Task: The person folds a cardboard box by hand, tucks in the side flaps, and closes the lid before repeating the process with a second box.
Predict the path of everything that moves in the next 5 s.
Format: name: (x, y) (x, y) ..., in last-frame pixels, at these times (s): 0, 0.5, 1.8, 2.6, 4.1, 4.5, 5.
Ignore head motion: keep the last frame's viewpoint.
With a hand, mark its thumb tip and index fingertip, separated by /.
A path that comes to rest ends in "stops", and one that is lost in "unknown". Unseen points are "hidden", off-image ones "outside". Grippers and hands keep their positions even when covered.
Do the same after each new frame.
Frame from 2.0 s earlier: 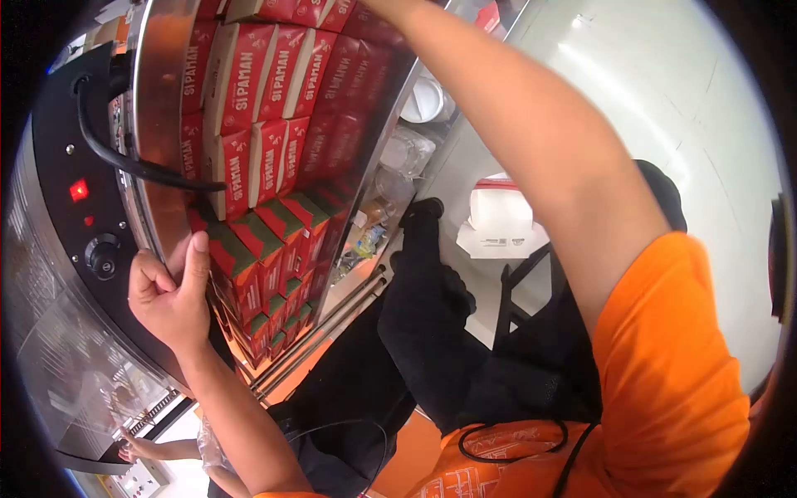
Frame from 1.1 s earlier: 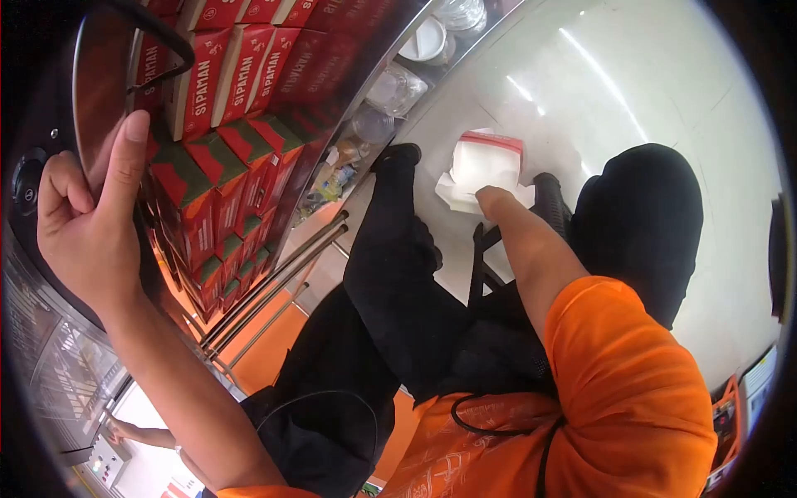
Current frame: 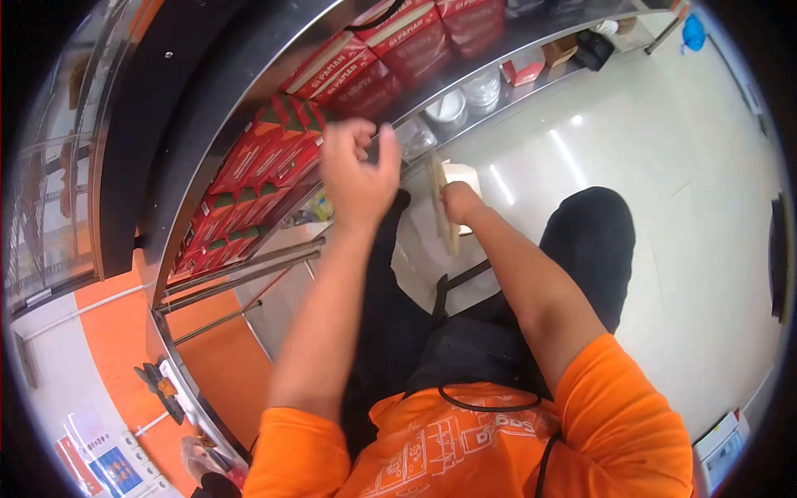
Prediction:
red and white Si Paman cardboard box: (451, 199) (418, 217) (365, 248) (341, 322) (355, 334) (381, 378) (365, 417)
left hand: (398, 138)/(367, 132) (430, 242)/(412, 227) (385, 249)/(368, 220) (321, 281)/(357, 259) (318, 287)/(334, 262) (357, 316)/(329, 267) (344, 338)/(311, 285)
right hand: (441, 201)/(443, 201) (430, 227)/(424, 229) (480, 154)/(454, 146) (411, 245)/(408, 225) (416, 225)/(412, 205) (407, 269)/(393, 222) (403, 294)/(384, 242)

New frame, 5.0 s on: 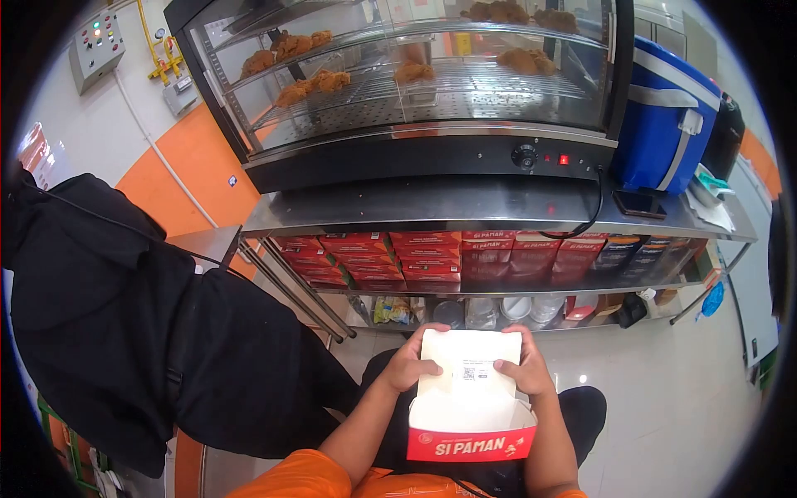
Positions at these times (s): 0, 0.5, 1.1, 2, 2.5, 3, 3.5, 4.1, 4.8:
red and white Si Paman cardboard box: (471, 398) (473, 348) (441, 338) (442, 327) (430, 328) (432, 324) (438, 330) stops
left hand: (439, 371)/(446, 329) (389, 334)/(427, 308) (396, 328)/(425, 314) (397, 317)/(422, 307) (393, 317)/(419, 308) (399, 317)/(431, 305) (399, 315)/(432, 306) (397, 314)/(423, 308) (401, 317)/(424, 312)
right hand: (495, 364)/(504, 332) (514, 335)/(531, 310) (471, 365)/(503, 320) (464, 368)/(481, 350) (457, 371)/(462, 337) (454, 369)/(457, 339) (466, 363)/(464, 343) (466, 365)/(468, 336) (468, 369)/(466, 335)

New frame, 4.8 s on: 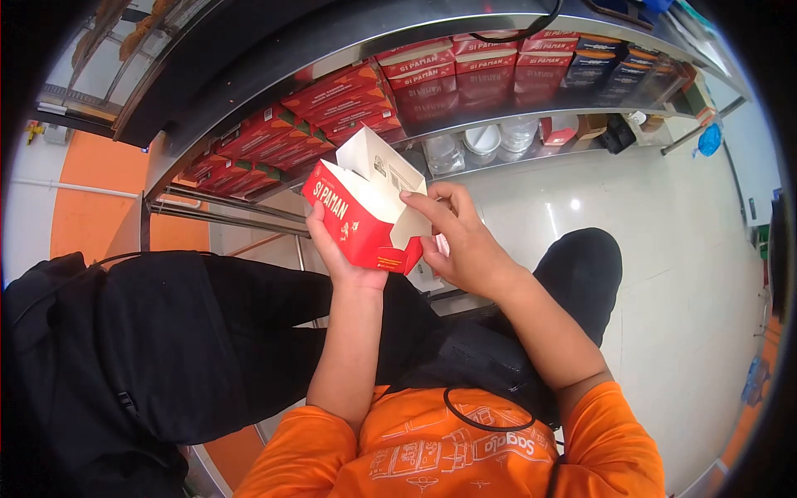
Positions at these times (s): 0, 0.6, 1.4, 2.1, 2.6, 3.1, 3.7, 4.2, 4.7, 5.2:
red and white Si Paman cardboard box: (367, 205) (401, 164) (459, 188) (456, 177) (428, 174) (410, 228) (431, 218) (412, 213) (408, 203) (408, 190)
left hand: (314, 203)/(348, 182) (321, 208)/(347, 195) (418, 234)/(372, 199) (427, 241)/(397, 203) (361, 219)/(332, 185) (422, 255)/(365, 184) (442, 263)/(388, 170) (417, 224)/(347, 174) (413, 227)/(345, 173) (406, 216)/(362, 176)
right hand: (428, 244)/(405, 200) (452, 208)/(474, 146) (538, 150)/(503, 138) (538, 154)/(508, 134) (490, 226)/(510, 155) (440, 280)/(441, 198) (447, 252)/(456, 154) (444, 277)/(430, 176) (437, 268)/(428, 176) (433, 272)/(417, 181)

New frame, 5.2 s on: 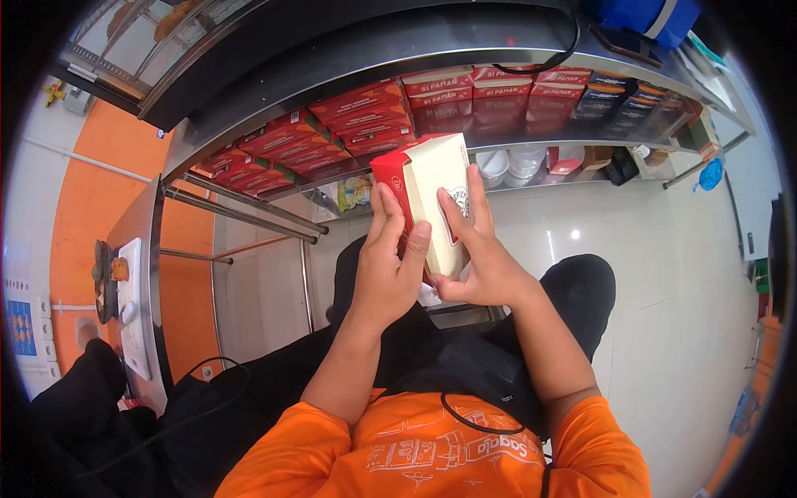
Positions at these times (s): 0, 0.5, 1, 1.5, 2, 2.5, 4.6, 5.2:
red and white Si Paman cardboard box: (426, 202) (425, 207) (424, 206) (439, 228) (468, 253) (490, 190) hidden hidden
left hand: (423, 224)/(385, 185) (429, 240)/(395, 181) (438, 258)/(394, 183) (419, 233)/(397, 192) (435, 244)/(441, 223) (456, 191)/(463, 182) unknown
right hand: (440, 280)/(436, 194) (448, 273)/(449, 186) (443, 274)/(445, 189) (466, 224)/(483, 168) (496, 196)/(486, 195) (519, 213)/(521, 178) unknown

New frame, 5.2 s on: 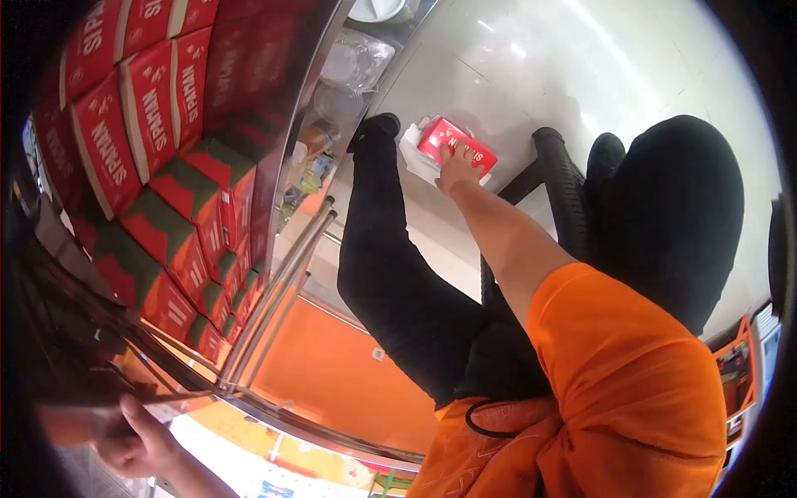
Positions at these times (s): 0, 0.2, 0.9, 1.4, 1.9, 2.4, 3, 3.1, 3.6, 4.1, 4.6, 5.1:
red and white Si Paman cardboard box: (453, 149) (453, 149) (460, 133) (451, 137) (458, 143) (468, 134) (448, 147) (453, 162) (427, 231) (412, 286) (461, 322) (462, 355)
red and white Si Paman cardboard box: (457, 148) (457, 147) (463, 124) (453, 130) (479, 123) (468, 129) stops
left hand: (118, 394)/(135, 446) (117, 401)/(135, 451) (120, 398)/(137, 445) (128, 398)/(136, 447) (127, 398)/(136, 445) (125, 390)/(133, 439) (123, 424)/(130, 443) (143, 447)/(146, 455) (462, 414)/(410, 411) (320, 439)/(320, 408) (362, 454)/(336, 422) (373, 470)/(314, 455)
right hand: (441, 181)/(449, 144) (440, 176)/(447, 137) (502, 103)/(500, 102) (490, 103)/(489, 108) (462, 120)/(473, 107) (451, 160)/(450, 159) (447, 176)/(462, 157) (444, 182)/(460, 160) (395, 364)/(366, 321) (389, 404)/(367, 353) (399, 472)/(368, 420) (411, 488)/(361, 474)

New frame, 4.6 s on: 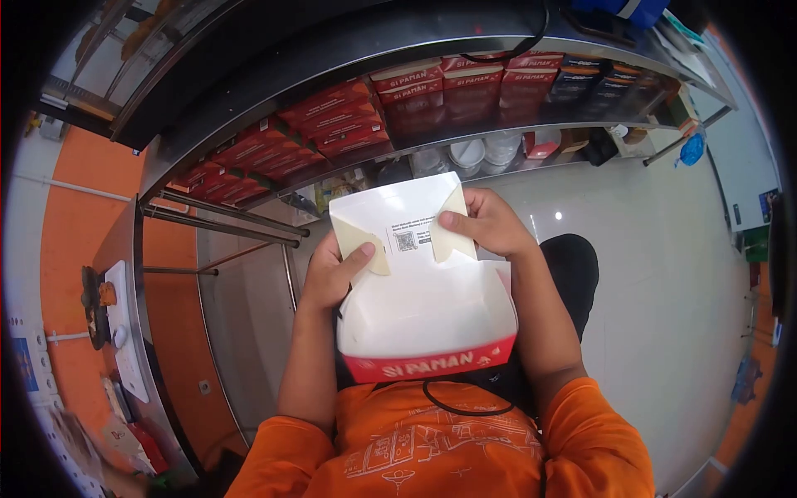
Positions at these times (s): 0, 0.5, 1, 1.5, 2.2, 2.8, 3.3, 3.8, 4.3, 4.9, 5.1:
red and white Si Paman cardboard box: (421, 284) (409, 304) (406, 310) (361, 202) (355, 206) (357, 203) (352, 204) (346, 205) (338, 201) (465, 172) (462, 194)
left hand: (369, 245)/(369, 217) (364, 263)/(347, 206) (342, 259)/(341, 209) (296, 226)/(329, 189) (301, 236)/(330, 198) (308, 225)/(336, 198) (309, 222)/(340, 194) (305, 221)/(337, 191) (308, 221)/(344, 186) (364, 225)/(323, 170) (421, 252)/(373, 163)
right hand: (439, 227)/(432, 202) (442, 240)/(430, 201) (446, 224)/(438, 214) (414, 242)/(412, 206) (403, 244)/(400, 213) (405, 253)/(411, 229) (400, 258)/(388, 210) (402, 239)/(421, 173) (396, 264)/(392, 196) (546, 163)/(517, 141) (545, 168)/(509, 149)

